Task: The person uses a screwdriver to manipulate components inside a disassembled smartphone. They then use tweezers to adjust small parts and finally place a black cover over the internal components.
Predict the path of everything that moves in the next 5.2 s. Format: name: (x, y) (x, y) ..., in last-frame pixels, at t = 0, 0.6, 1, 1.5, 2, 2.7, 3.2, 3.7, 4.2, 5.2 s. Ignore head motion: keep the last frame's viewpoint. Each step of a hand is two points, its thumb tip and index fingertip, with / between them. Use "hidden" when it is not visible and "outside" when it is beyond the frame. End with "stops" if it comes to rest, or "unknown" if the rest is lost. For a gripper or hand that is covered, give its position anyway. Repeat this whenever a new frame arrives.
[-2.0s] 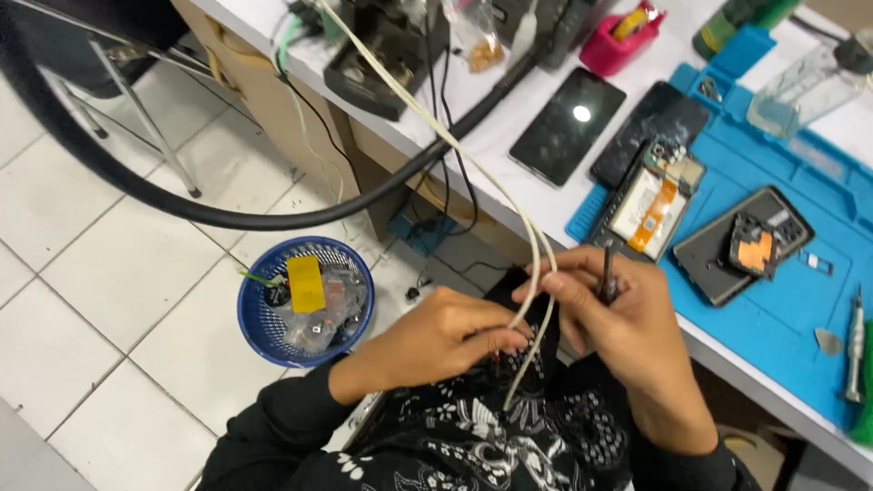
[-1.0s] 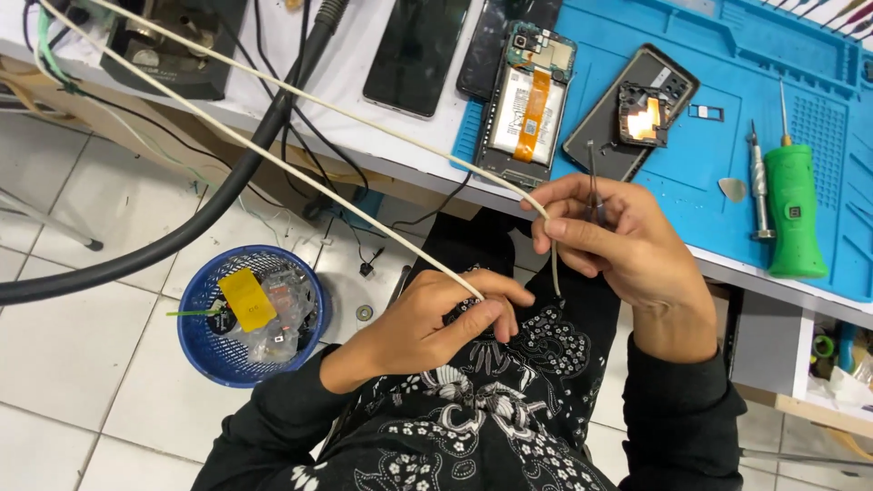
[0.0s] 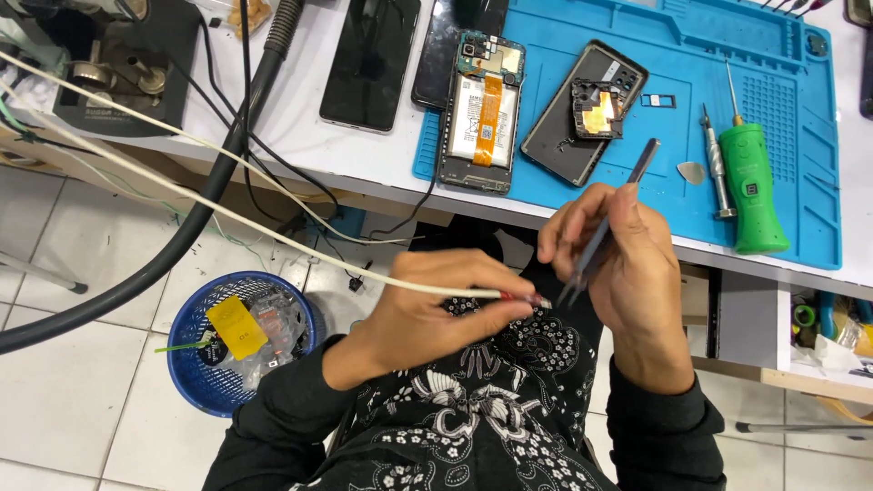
disassembled smartphone with exposed battery: (482, 113) (482, 113) (482, 113) (482, 113) (482, 113) (482, 113) (492, 110) (500, 107) (457, 88) (349, 241)
metal tweezers: (607, 225) (567, 237) (546, 240) (544, 247) (527, 237) (511, 220) (515, 227) (521, 230) (500, 232) (387, 224)
white lead with red clip: (259, 228) (259, 245) (256, 255) (259, 251) (259, 250) (240, 218) (256, 225) (285, 229) (266, 241) (227, 290)
left hand: (529, 312)/(532, 293) (507, 255)/(500, 232) (503, 249)/(494, 239) (504, 247)/(491, 242) (509, 248)/(498, 242) (469, 121)/(436, 95) (521, 149)/(450, 113) (505, 113)/(465, 106) (457, 113)/(435, 93) (336, 267)/(333, 252)
right hand: (629, 186)/(570, 240) (501, 272)/(502, 240) (491, 260)/(495, 244) (491, 252)/(501, 252) (494, 247)/(501, 252) (474, 246)/(468, 248) (478, 243)/(475, 248) (482, 248)/(479, 256) (454, 261)/(449, 265) (354, 255)/(354, 259)

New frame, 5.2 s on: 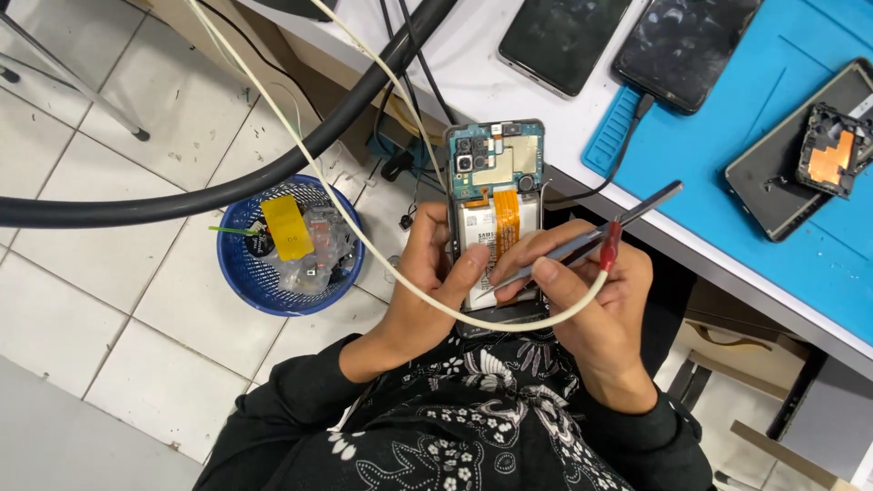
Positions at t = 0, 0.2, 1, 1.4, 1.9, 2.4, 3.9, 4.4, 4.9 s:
disassembled smartphone with exposed battery: (496, 222) (485, 228) (519, 206) (558, 219) (589, 233) (587, 232) (554, 258) (564, 269) (560, 272)
metal tweezers: (587, 239) (587, 247) (647, 238) (665, 246) (681, 248) (665, 248) (680, 245) (667, 250) (660, 243)
white lead with red clip: (371, 250) (361, 240) (402, 221) (381, 191) (383, 179) (343, 196) (349, 231) (351, 236) (345, 231)
white lead with black clip: (402, 93) (402, 93) (415, 97) (397, 73) (358, 54) (253, 62) (278, 88) (309, 95) (300, 92)
left hand: (479, 252)/(469, 226) (470, 261)/(464, 237) (500, 228)/(486, 233) (520, 217)/(512, 217) (492, 220)/(498, 211) (522, 114)/(538, 97) (558, 184)/(517, 189) (565, 204)/(536, 210) (564, 204)/(538, 211)
right hand: (536, 264)/(520, 259) (534, 272)/(519, 266) (589, 251)/(577, 262) (593, 263)/(573, 266) (612, 265)/(591, 260) (606, 272)/(582, 265) (609, 249)/(594, 243) (588, 240)/(586, 243) (584, 235)/(581, 243)

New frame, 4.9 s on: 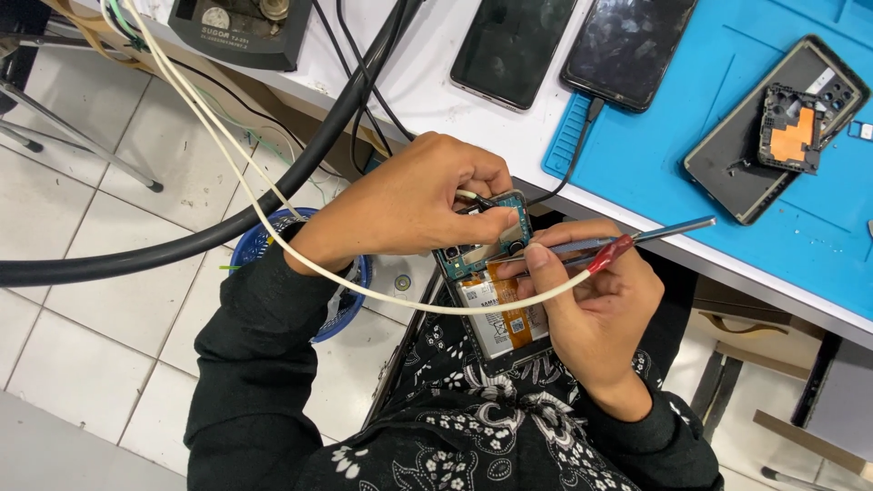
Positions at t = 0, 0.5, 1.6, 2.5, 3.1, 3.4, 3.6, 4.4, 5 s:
disassembled smartphone with exposed battery: (494, 282) (492, 282) (496, 275) (520, 257) stops
metal tweezers: (608, 243) (602, 244) (602, 239) (617, 210) (607, 207) (607, 208) (607, 208) (607, 208) (616, 205)
white lead with red clip: (310, 263) (306, 264) (306, 252) (330, 223) (328, 220) stops
white lead with black clip: (240, 147) (238, 147) (255, 152) (258, 137) (248, 134) (255, 133) (256, 130) (252, 127) (242, 131)
left hand: (514, 215)/(492, 224) (515, 216)/(493, 225) (517, 213)/(487, 225) (532, 192)/(515, 206) (536, 184)/(513, 195) stops
right hand: (535, 242)/(537, 250) (531, 244)/(533, 251) (530, 243)/(530, 247) (555, 218)/(550, 224) (552, 209)/(551, 216) (552, 209)/(553, 213) (552, 208)/(551, 215) (553, 209)/(550, 218) (561, 209)/(556, 215)

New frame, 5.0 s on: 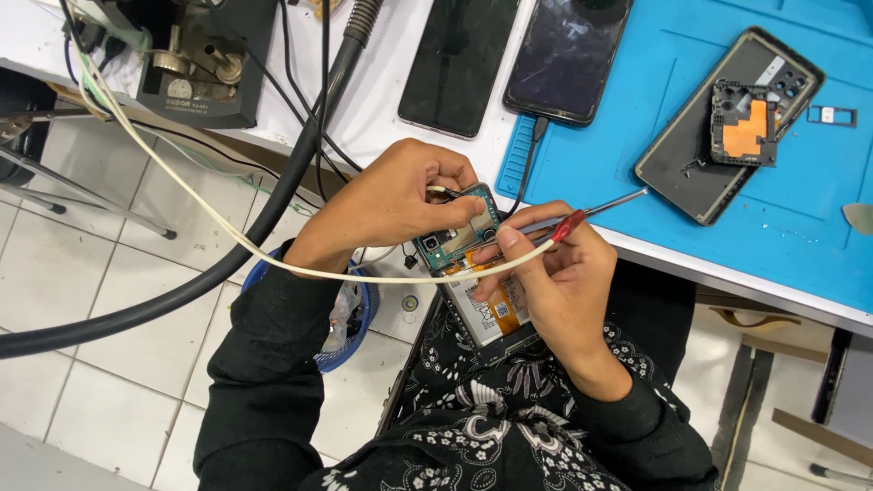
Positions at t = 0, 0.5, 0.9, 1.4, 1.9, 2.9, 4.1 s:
white lead with black clip: (191, 192) (192, 200) (197, 201) (199, 199) (198, 200) (188, 193) (167, 187)

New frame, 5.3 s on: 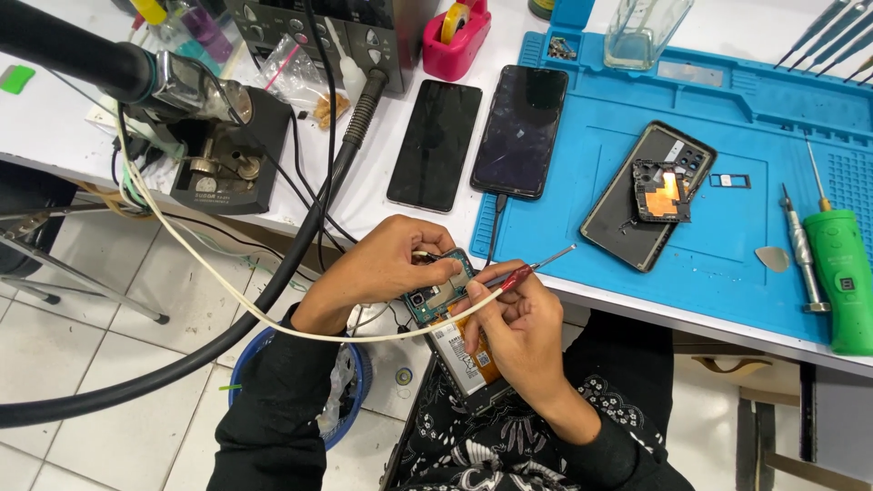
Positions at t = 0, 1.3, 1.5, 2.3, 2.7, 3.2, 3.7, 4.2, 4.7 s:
disassembled smartphone with exposed battery: (457, 327) (470, 333) (474, 328) (500, 336) (502, 316) (503, 310) (511, 313) (521, 359) (510, 248)
metal tweezers: (510, 274) (535, 277) (522, 285) (560, 284) (567, 280) (570, 276) (572, 281) (588, 266) (589, 268)
white lead with red clip: (273, 325) (282, 326) (281, 326) (296, 306) (308, 293) (317, 293) (310, 295) (319, 298) (306, 305)
white lead with black clip: (198, 258) (233, 282) (234, 282) (240, 287) (260, 277) stops
left hand: (459, 266)/(456, 270) (472, 266)/(460, 280) (476, 261)/(462, 273) (472, 226)/(466, 243) (410, 303)/(402, 311) (427, 370)/(418, 317) (495, 293)/(504, 255) (565, 280)/(558, 272) (572, 290)/(546, 303)
right hand: (473, 286)/(472, 283) (486, 292)/(488, 294) (475, 324)/(480, 328) (508, 308)/(505, 307) (519, 289)/(518, 290) (520, 291)/(518, 291) (521, 284)/(523, 293) (529, 292)/(535, 300) (534, 279)/(531, 291)

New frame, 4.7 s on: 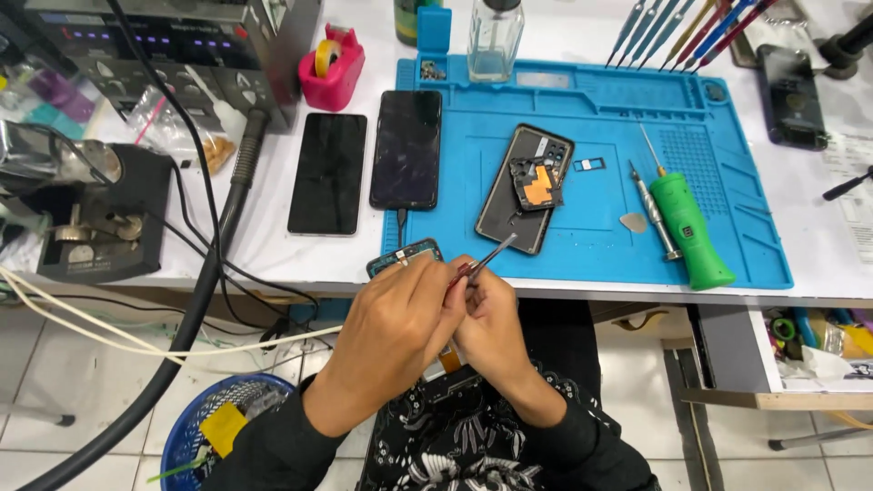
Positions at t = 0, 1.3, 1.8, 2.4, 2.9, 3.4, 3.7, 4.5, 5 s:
disassembled smartphone with exposed battery: (412, 256) (541, 297) (507, 174) (497, 188) (505, 203) stops
metal tweezers: (484, 261) (643, 281) (699, 182) (680, 199) (681, 214) (662, 213) (667, 217) (655, 220) (654, 217)
white lead with red clip: (205, 353) (142, 413) stops
left hand: (465, 282)/(446, 299) (520, 328)/(535, 290) (490, 191)/(505, 162) (473, 203)/(494, 174) (490, 204)/(505, 181) (497, 202)/(509, 188) (497, 202)/(508, 188) (497, 211)/(508, 197) (498, 210)/(514, 199)
right hand: (440, 281)/(439, 293) (600, 274)/(591, 274) (665, 204)/(670, 187) (667, 193)/(663, 196) (662, 199)/(657, 202) (635, 197)/(629, 208) (638, 197)/(630, 201) (631, 204)/(623, 209) (634, 200)/(624, 210)

